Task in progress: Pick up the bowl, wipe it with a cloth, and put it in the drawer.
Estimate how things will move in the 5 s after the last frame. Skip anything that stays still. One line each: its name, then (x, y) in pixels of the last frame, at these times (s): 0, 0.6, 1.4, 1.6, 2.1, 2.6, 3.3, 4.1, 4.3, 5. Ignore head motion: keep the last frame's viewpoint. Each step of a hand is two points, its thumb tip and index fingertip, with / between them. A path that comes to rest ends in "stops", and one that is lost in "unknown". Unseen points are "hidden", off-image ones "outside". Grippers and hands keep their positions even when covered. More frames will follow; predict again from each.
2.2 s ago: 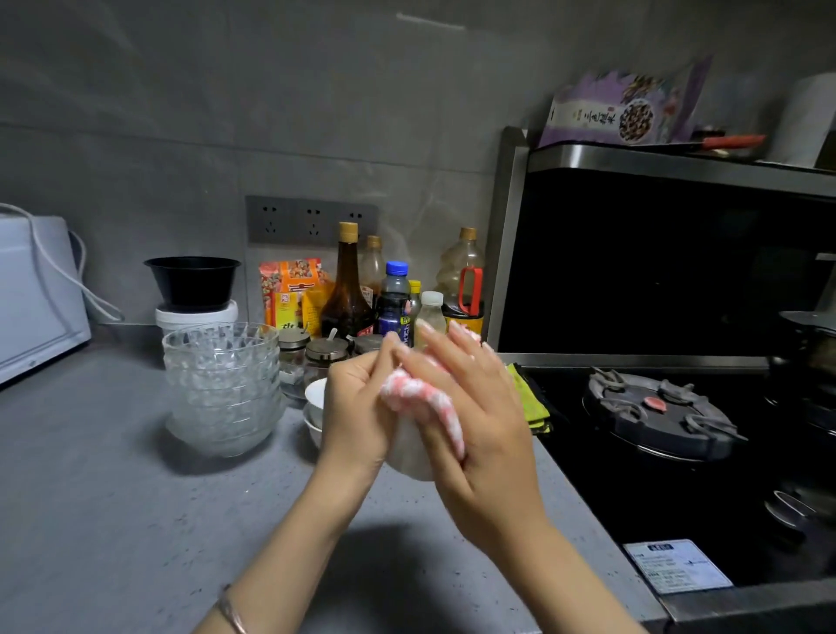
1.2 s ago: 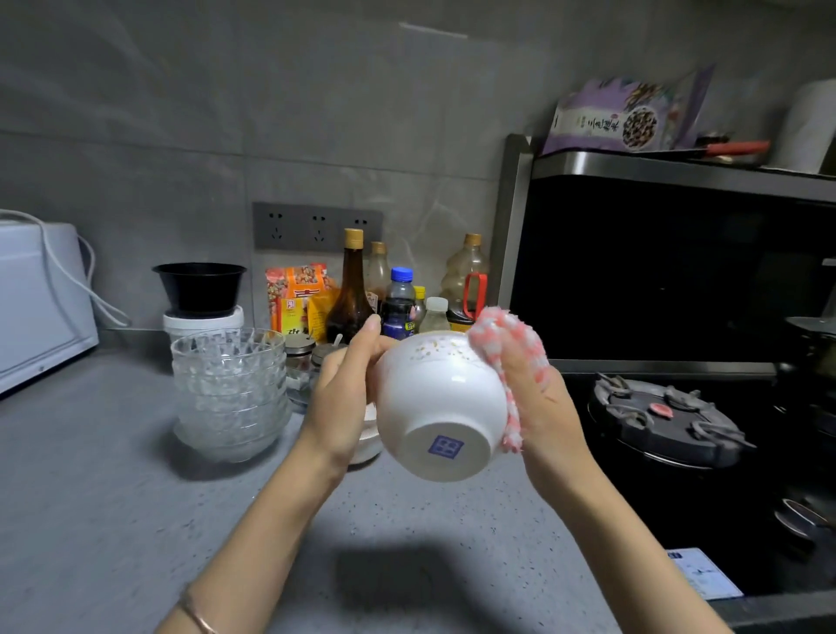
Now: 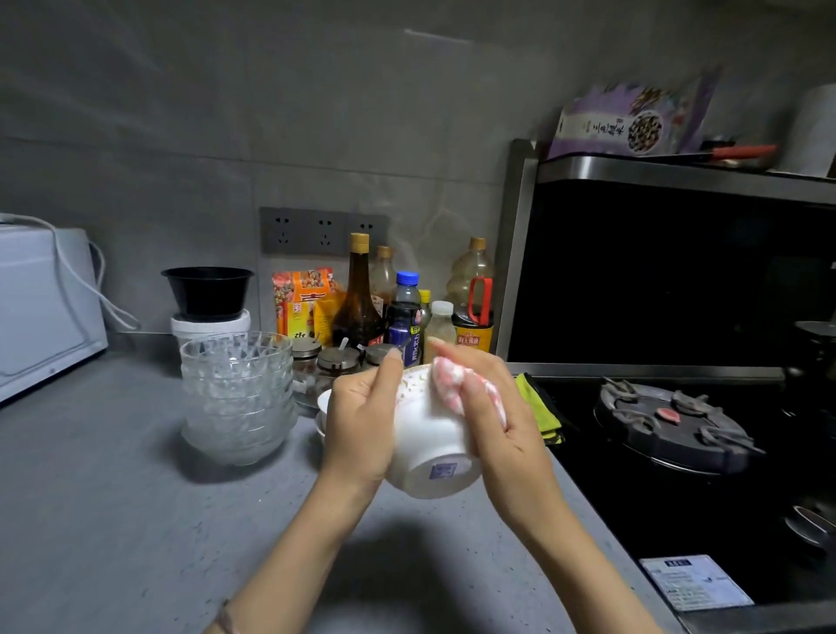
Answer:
white ceramic bowl: (428, 433) (370, 455) (324, 464) (332, 461) (379, 461) (394, 447) (423, 450) (409, 394) (404, 408) (410, 427)
pink and white striped cloth: (468, 388) (424, 401) (342, 412) (388, 426) (402, 409) (401, 406) (468, 404) (402, 477) (415, 486) (443, 447)
left hand: (396, 348)/(419, 395) (312, 366)/(358, 414) (271, 390)/(299, 423) (272, 399)/(300, 412) (350, 370)/(362, 423) (352, 379)/(376, 401) (394, 398)/(442, 442) (367, 398)/(377, 350) (368, 402)/(384, 363) (384, 397)/(402, 385)
right hand: (458, 367)/(425, 338) (402, 362)/(393, 406) (344, 396)/(316, 378) (373, 392)/(347, 416) (414, 378)/(385, 398) (419, 399)/(391, 365) (459, 398)/(450, 412) (398, 492)/(374, 442) (402, 497)/(388, 457) (427, 461)/(435, 451)

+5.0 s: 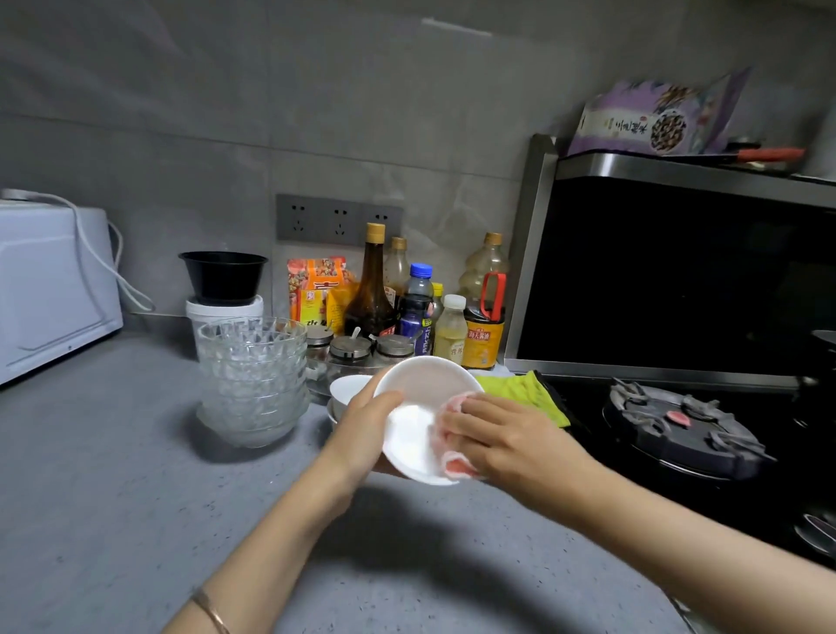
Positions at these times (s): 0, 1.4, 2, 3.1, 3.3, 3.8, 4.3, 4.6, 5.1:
white ceramic bowl: (425, 417) (427, 390) (429, 396) (422, 414) (432, 395) (434, 387) (435, 423) (445, 413) (434, 410)
pink and white striped cloth: (456, 438) (444, 426) (443, 433) (449, 461) (423, 455) (439, 442) (460, 412) (443, 430) (420, 450)
left hand: (399, 386)/(418, 374) (409, 387)/(414, 355) (412, 377)/(422, 361) (396, 393)/(416, 395) (396, 371)/(421, 372) (414, 364)/(428, 343) (415, 366)/(438, 366) (415, 365)/(438, 370) (400, 371)/(424, 373)
right hand: (440, 451)/(448, 442) (441, 429)/(436, 422) (435, 435)/(441, 434) (438, 474)/(451, 450) (429, 495)/(405, 436) (438, 465)/(441, 451) (490, 488)/(460, 420) (433, 536)/(433, 436) (409, 549)/(411, 475)

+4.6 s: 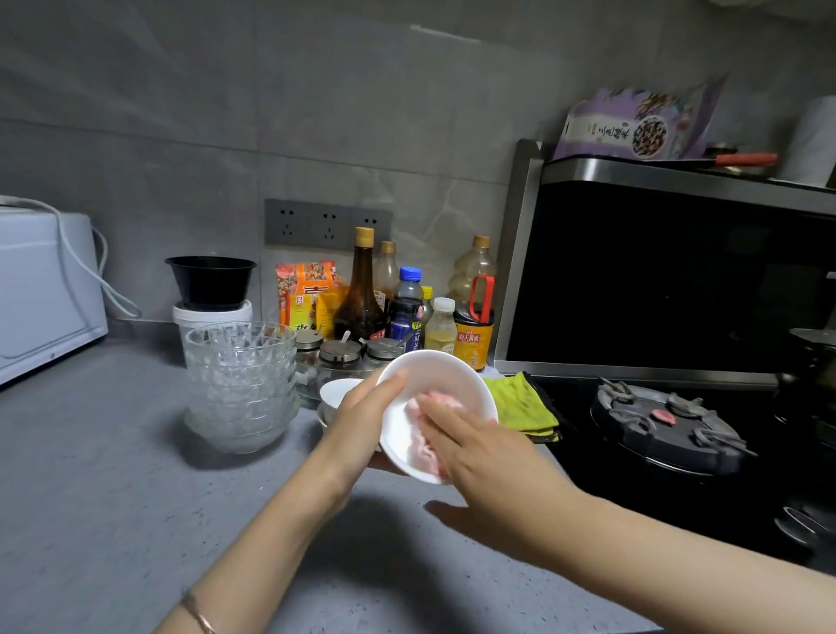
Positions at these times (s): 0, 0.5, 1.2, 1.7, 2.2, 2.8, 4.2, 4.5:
white ceramic bowl: (434, 414) (423, 411) (418, 447) (417, 431) (399, 410) (408, 426) outside outside
pink and white striped cloth: (432, 431) (411, 453) (463, 419) (502, 374) (433, 426) (440, 408) (408, 477) (408, 477)
left hand: (403, 368)/(427, 372) (389, 374)/(413, 375) (402, 357)/(422, 337) (383, 365)/(414, 381) (347, 359)/(376, 380) (369, 367)/(397, 383) outside outside
right hand: (423, 537)/(423, 438) (400, 551)/(401, 476) (410, 481)/(428, 453) (506, 339)/(481, 347) (429, 439)/(411, 413) (443, 421)/(418, 388) outside outside

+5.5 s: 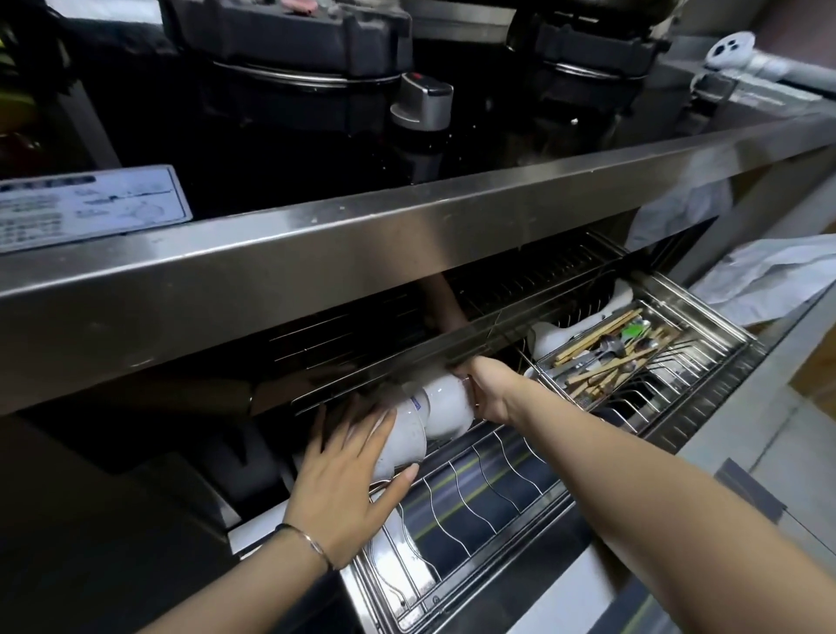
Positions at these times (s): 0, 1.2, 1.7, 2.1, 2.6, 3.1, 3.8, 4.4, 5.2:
white ceramic bowl: (441, 405) (426, 417) (419, 443) (419, 443) hidden hidden hidden hidden hidden
left hand: (408, 459)/(387, 425) (409, 458)/(387, 437) (472, 393)/(472, 377) unknown
right hand: (451, 379)/(447, 378) (421, 382)/(433, 394) (523, 283)/(500, 269) unknown

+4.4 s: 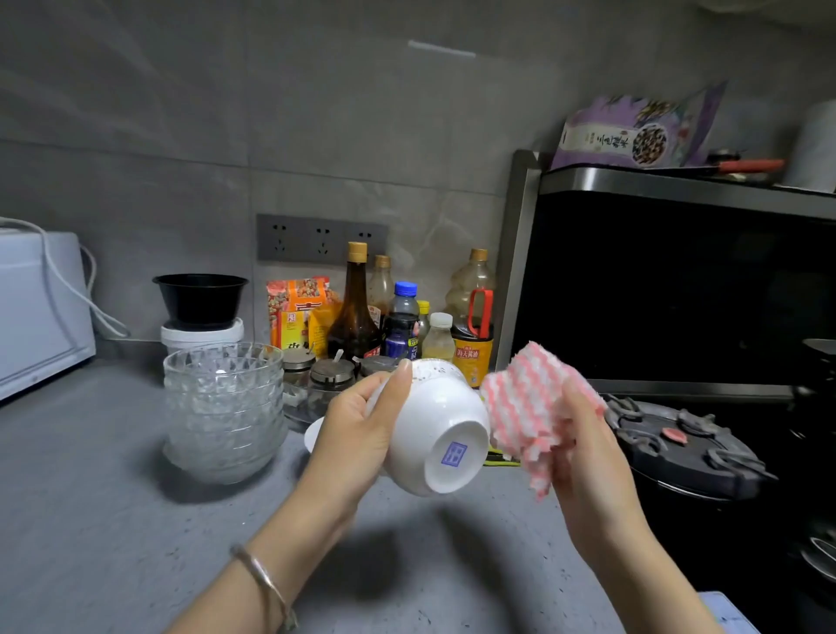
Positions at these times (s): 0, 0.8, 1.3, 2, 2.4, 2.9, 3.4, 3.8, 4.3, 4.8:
pink and white striped cloth: (536, 408) (496, 431) (465, 418) (453, 428) (412, 442) (405, 464) (452, 489) (436, 439) (403, 440) (414, 440)
white ceramic bowl: (428, 427) (446, 445) (439, 468) (431, 475) (404, 500) (394, 501) (402, 489) (416, 503) (402, 505) (407, 503)
left hand: (404, 363)/(433, 379) (411, 363)/(428, 412) (419, 375)/(438, 423) (417, 383)/(411, 442) (391, 392)/(403, 455) (376, 402)/(384, 456) (352, 417)/(377, 435) (411, 411)/(399, 476) (384, 401)/(411, 442) (392, 403)/(407, 455)
right hand: (561, 370)/(518, 377) (477, 369)/(452, 352) (458, 378)/(421, 367) (445, 396)/(438, 432) (421, 457)/(411, 403) (413, 476)/(407, 419) (457, 430)/(424, 449) (426, 417)/(436, 472) (418, 433)/(398, 393) (425, 429)/(392, 407)

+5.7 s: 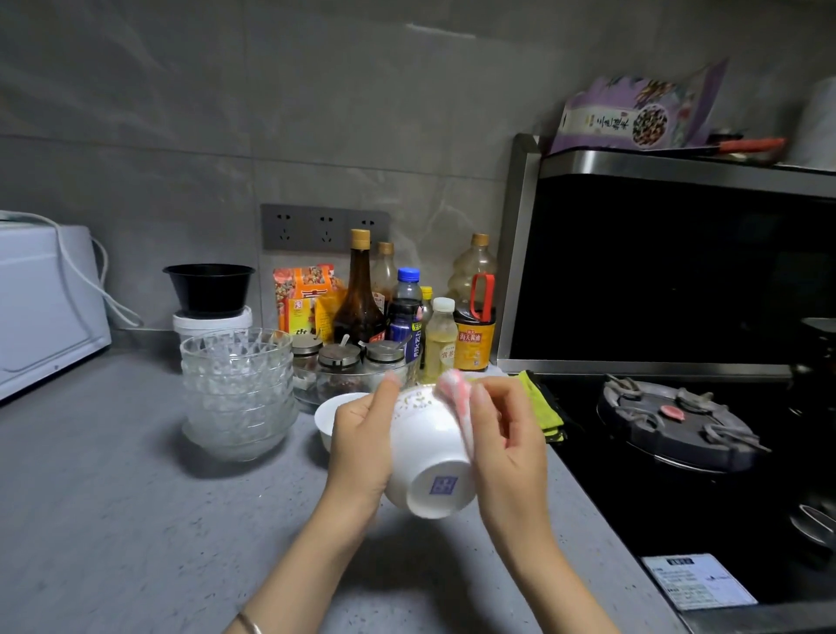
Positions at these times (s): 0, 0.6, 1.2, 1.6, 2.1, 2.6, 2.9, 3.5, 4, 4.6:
pink and white striped cloth: (458, 401) (456, 401) (450, 418) (410, 410) (458, 435) (332, 423) (186, 434) (272, 432) (252, 425) (263, 422)
white ceramic bowl: (428, 451) (425, 453) (432, 473) (400, 477) (406, 456) (302, 478) (187, 491) (223, 478) (231, 487) (241, 487)
left hand: (395, 372)/(419, 410) (388, 374)/(412, 406) (431, 384)/(431, 429) (380, 381)/(404, 415) (357, 387)/(381, 404) (286, 376)/(302, 443) (161, 393)/(167, 437) (164, 417)/(176, 439) (209, 397)/(215, 453) (207, 410)/(224, 444)
right hand: (469, 382)/(463, 388) (460, 378)/(428, 373) (451, 377)/(423, 411) (419, 442)/(401, 391) (458, 388)/(417, 396) (334, 393)/(303, 414) (198, 468)/(183, 406) (280, 409)/(238, 412) (262, 417)/(233, 403) (274, 405)/(247, 393)

